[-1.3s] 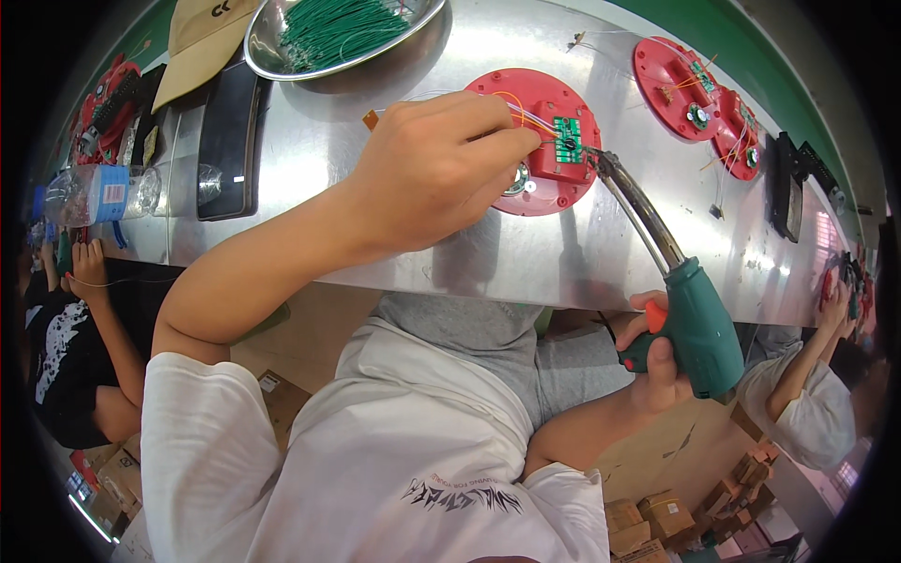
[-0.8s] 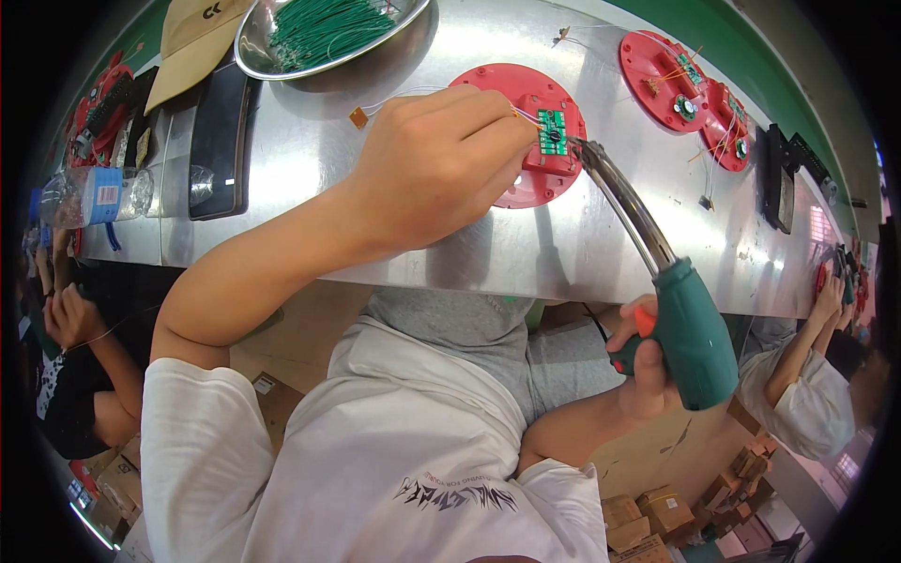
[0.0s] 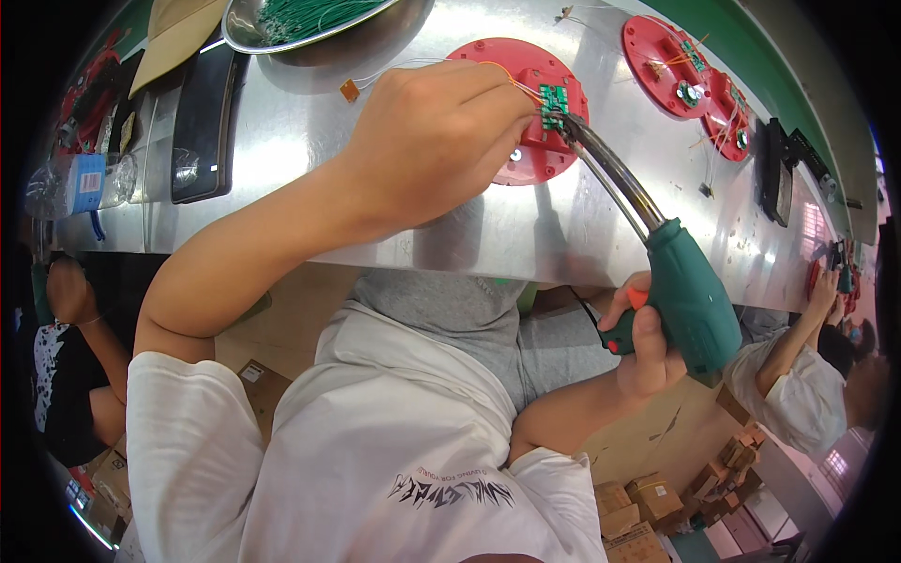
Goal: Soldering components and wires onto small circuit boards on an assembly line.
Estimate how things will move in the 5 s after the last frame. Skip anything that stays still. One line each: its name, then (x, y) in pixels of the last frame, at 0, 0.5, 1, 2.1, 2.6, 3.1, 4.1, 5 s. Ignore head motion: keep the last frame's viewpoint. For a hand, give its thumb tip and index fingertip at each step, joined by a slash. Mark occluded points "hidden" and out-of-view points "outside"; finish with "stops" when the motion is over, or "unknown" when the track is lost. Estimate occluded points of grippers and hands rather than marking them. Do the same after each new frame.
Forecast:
green soldering gun: (680, 289) (727, 317) (739, 299) (728, 294) (749, 305) (751, 286) (753, 288) hidden
red round housing with circuit board: (518, 111) (524, 115) (516, 113) outside outside hidden hidden hidden
left hand: (510, 122)/(517, 112) (515, 122)/(518, 113) (503, 117)/(519, 98) outside outside (714, 95)/(731, 83) outside unknown
right hand: (641, 310)/(646, 268) (698, 339)/(696, 277) (733, 311)/(719, 260) (719, 291)/(717, 263) (745, 298)/(734, 263) (748, 275)/(736, 247) (750, 283)/(736, 249) unknown

